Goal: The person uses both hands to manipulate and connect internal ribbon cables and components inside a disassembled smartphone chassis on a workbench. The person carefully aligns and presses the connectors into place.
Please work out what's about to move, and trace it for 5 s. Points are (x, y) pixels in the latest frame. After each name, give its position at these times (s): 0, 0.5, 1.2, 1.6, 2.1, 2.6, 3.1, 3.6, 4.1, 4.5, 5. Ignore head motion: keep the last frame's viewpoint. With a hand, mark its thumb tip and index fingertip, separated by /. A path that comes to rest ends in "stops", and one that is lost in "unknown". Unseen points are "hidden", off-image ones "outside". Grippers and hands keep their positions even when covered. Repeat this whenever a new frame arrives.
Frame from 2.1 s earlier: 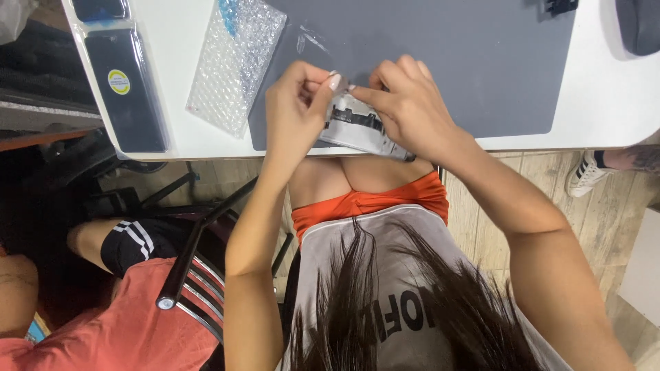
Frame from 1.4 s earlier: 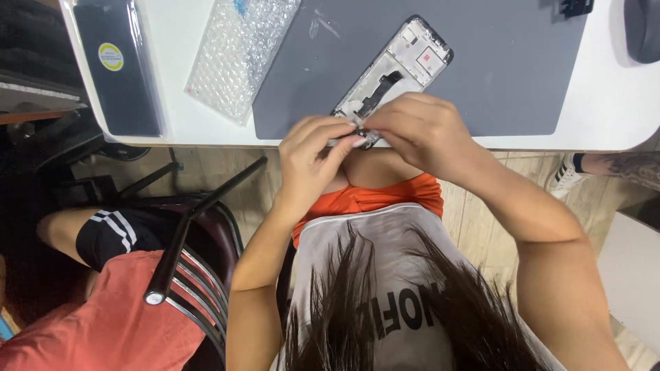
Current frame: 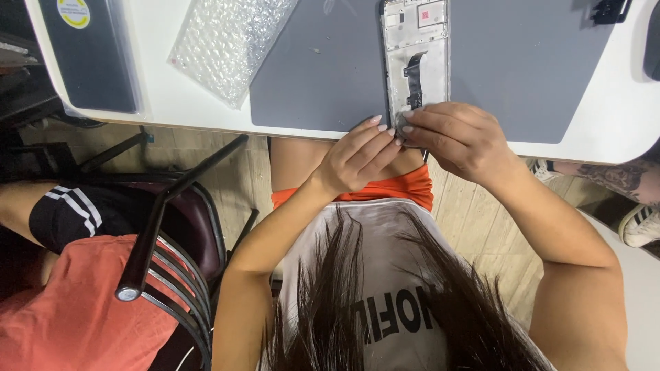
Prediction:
left hand: (395, 147)/(404, 140) (396, 149)/(402, 144) (402, 143)/(407, 145) (403, 144)/(405, 147) (405, 146)/(405, 147) (403, 143)/(405, 144) (405, 143)/(407, 144) (407, 141)/(405, 144) (408, 140)/(406, 146) (407, 139)/(405, 144) (402, 115)/(398, 114)
right hand: (408, 129)/(407, 134) (410, 125)/(403, 130) (410, 125)/(402, 128) (410, 127)/(404, 129) (414, 116)/(412, 115) (416, 131)/(407, 126) (415, 119)/(407, 122) (425, 130)/(409, 125) (420, 131)/(407, 124) (424, 113)/(413, 117) (427, 131)/(424, 134)

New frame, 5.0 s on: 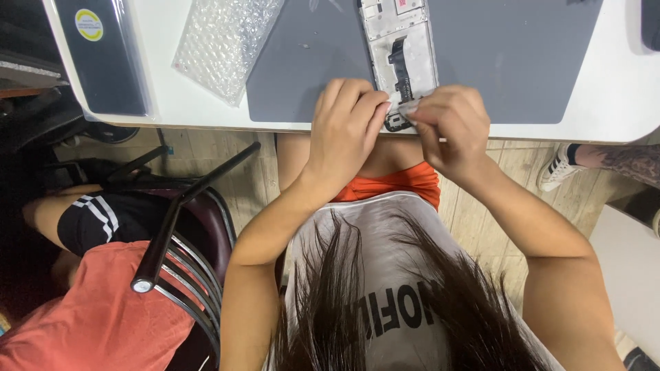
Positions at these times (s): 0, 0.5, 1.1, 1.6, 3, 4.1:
left hand: (385, 100)/(382, 100) (377, 93)/(378, 91) (384, 93)/(379, 98) (383, 84)/(385, 89) (374, 81)/(379, 90) (366, 91)/(377, 76)

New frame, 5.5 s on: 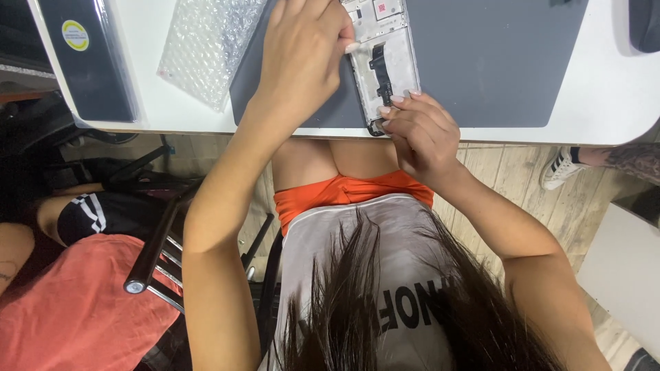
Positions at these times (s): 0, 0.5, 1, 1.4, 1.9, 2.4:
left hand: (338, 39)/(340, 42) (327, 9)/(325, 12) (294, 5)/(298, 11) (347, 31)/(345, 39) (302, 21)/(300, 16) (281, 42)/(278, 16)

